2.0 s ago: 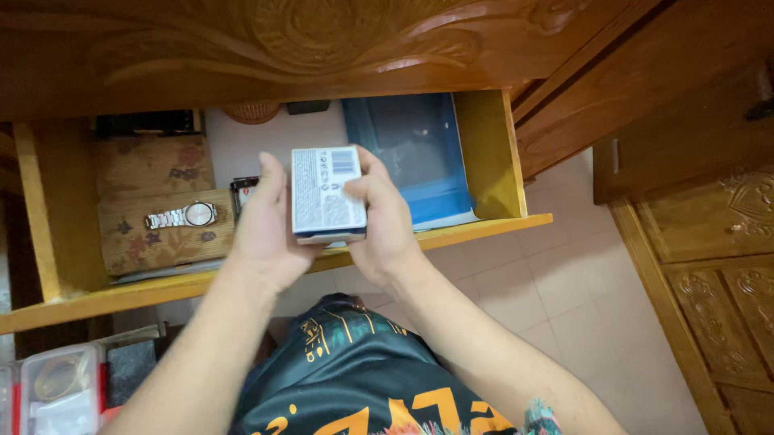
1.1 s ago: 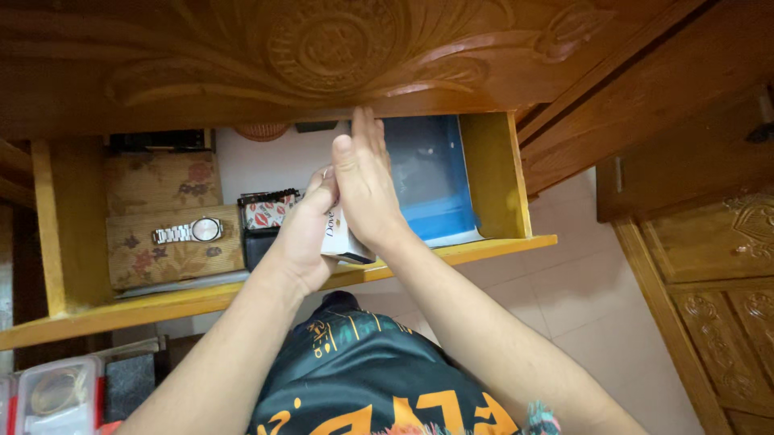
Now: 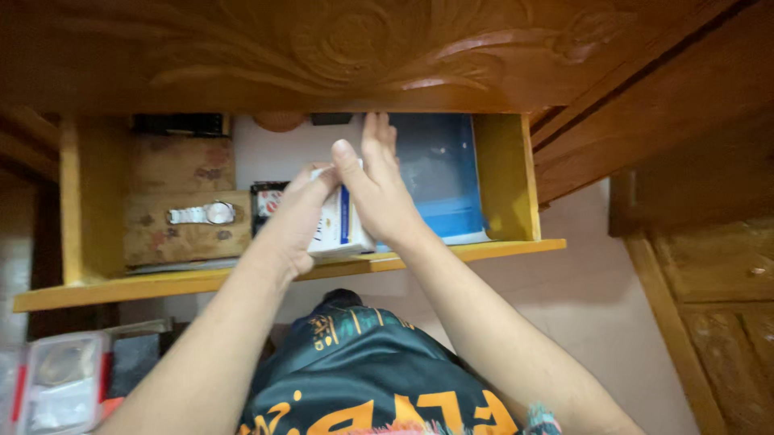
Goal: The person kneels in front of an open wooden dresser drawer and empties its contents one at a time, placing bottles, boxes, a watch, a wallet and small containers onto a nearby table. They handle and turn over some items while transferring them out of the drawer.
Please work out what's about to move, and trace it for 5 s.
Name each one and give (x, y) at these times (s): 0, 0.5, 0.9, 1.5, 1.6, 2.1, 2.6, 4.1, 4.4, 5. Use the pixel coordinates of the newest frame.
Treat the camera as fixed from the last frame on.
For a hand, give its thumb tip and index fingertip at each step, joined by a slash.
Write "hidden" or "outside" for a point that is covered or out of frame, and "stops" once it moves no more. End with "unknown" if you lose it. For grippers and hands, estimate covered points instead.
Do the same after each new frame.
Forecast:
white Dove soap box: (339, 215) (311, 199) (312, 204) (307, 247) (302, 266) (249, 353) outside (83, 418) (122, 382) (131, 357)
left hand: (337, 164)/(344, 170) (290, 157)/(296, 167) (272, 168)/(285, 172) (245, 225)/(268, 211) (240, 247)/(264, 234) (171, 351)/(188, 340) outside outside (143, 405)/(134, 395) (157, 373)/(150, 364)
right hand: (343, 148)/(375, 112) (306, 236)/(338, 172) (341, 200)/(333, 175) (322, 226)/(312, 218) (310, 246)/(294, 228) (232, 343)/(210, 320) outside/(125, 401) (127, 400)/(132, 400) (141, 356)/(138, 356) (160, 331)/(147, 329)

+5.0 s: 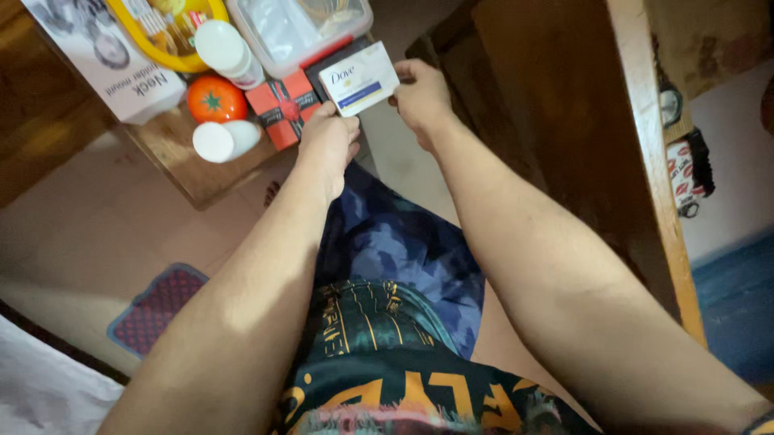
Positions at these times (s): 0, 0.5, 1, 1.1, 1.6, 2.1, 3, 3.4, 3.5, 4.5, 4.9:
silver metal wristwatch: (669, 106) (669, 106) (669, 106) (669, 106) (669, 106) (669, 106) (640, 53) (665, 127) (671, 145) outside outside
left hand: (357, 123)/(359, 105) (348, 111)/(333, 91) (386, 146)/(351, 102) (408, 155)/(372, 103) (617, 195)/(608, 127) outside (641, 135)/(655, 106) (645, 154)/(642, 114) (683, 175)/(654, 136) outside outside
right hand: (393, 91)/(386, 72) (391, 85)/(401, 53) (416, 97)/(419, 78) (439, 93)/(438, 75) (680, 163)/(655, 122) outside outside outside outside outside outside

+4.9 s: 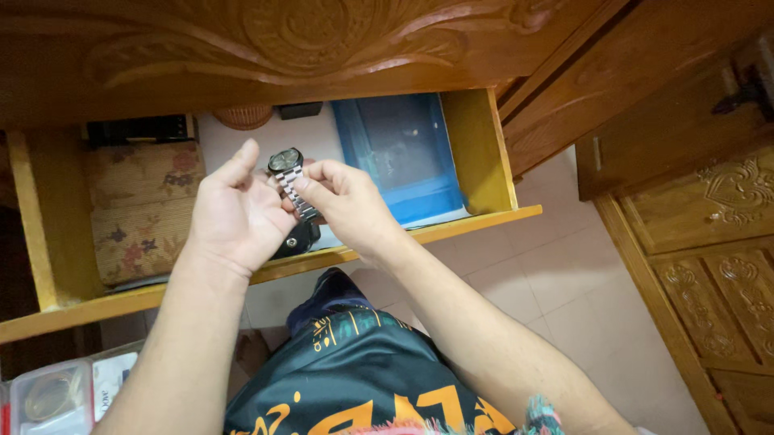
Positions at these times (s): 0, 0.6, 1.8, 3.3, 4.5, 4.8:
silver metal wristwatch: (287, 163) hidden (328, 139) (327, 157) hidden hidden
left hand: (250, 143)/(300, 161) (257, 123)/(346, 118) (241, 117)/(330, 134) (319, 152)/(338, 165) (249, 96)/(335, 92) (252, 116)/(339, 103)
right hand: (300, 184)/(293, 189) (286, 143)/(311, 82) (326, 167)/(350, 128) (323, 166)/(333, 143) (302, 147)/(296, 120) (298, 140)/(292, 107)

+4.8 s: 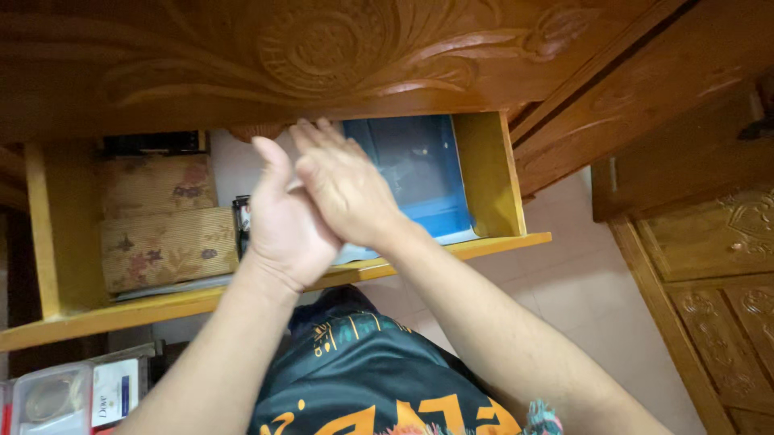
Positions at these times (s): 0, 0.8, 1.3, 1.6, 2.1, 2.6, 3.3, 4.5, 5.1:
silver metal wristwatch: hidden (301, 156) (309, 168) (319, 178) (300, 190) (300, 197) (289, 207) (269, 318) (230, 386)
left hand: (253, 144)/(344, 129) (183, 138)/(296, 127) (252, 139)/(307, 140) (304, 175)/(327, 167) (300, 194)/(309, 177) (287, 192)/(301, 192) (301, 217)/(301, 219) (232, 321)/(251, 308) (200, 408)/(213, 396)
right hand: (300, 166)/(298, 130) (323, 200)/(321, 178) (325, 206)/(327, 196) (331, 199)/(332, 200) (316, 187)/(320, 202) (309, 172)/(322, 203) (298, 189)/(299, 184) (266, 326)/(248, 299) (220, 389)/(219, 387)

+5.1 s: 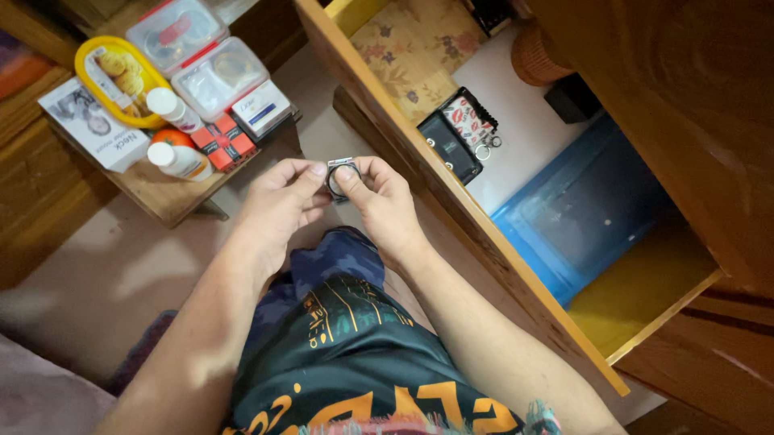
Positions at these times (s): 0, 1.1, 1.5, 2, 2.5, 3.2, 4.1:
silver metal wristwatch: (343, 179) (186, 248) (173, 243) (155, 173) (217, 128) (222, 127) (217, 137)
left hand: (319, 166)/(326, 172) (171, 227)/(178, 212) (160, 222)/(164, 209) (133, 156)/(130, 137) (193, 141)/(194, 136) (223, 145)/(218, 127) (232, 152)/(224, 141)
right hand: (342, 172)/(338, 171) (190, 269)/(201, 241) (178, 260)/(187, 242) (168, 194)/(175, 179) (225, 146)/(221, 138) (239, 149)/(235, 127) (234, 156)/(230, 138)

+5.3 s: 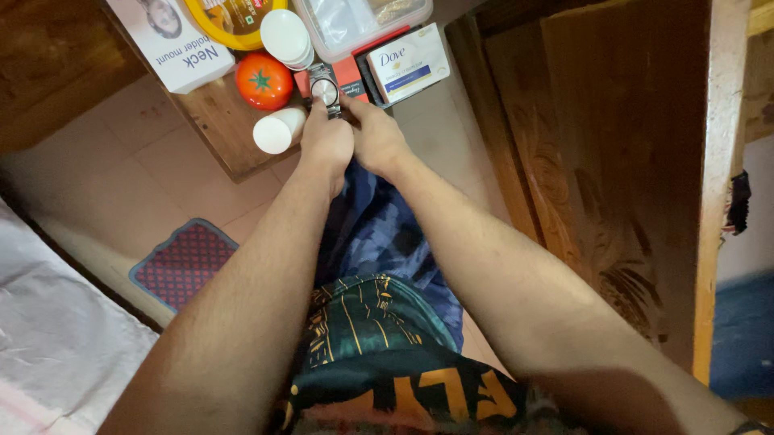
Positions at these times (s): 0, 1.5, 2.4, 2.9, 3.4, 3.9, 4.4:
white bottle with orange label: (278, 130) (277, 121) (287, 130) (293, 122) (291, 129) stops
left hand: (335, 118)/(325, 94) (294, 138)/(286, 110) (286, 149)/(289, 119) (304, 156)/(289, 108) (262, 128)/(255, 104) (269, 118)/(267, 97) (253, 88)/(258, 96)
right hand: (346, 124)/(341, 97) (286, 142)/(269, 94) (270, 149)/(292, 120) (297, 127)/(306, 112) (355, 126)/(358, 122) (354, 129)/(358, 121) (376, 115)/(379, 114)

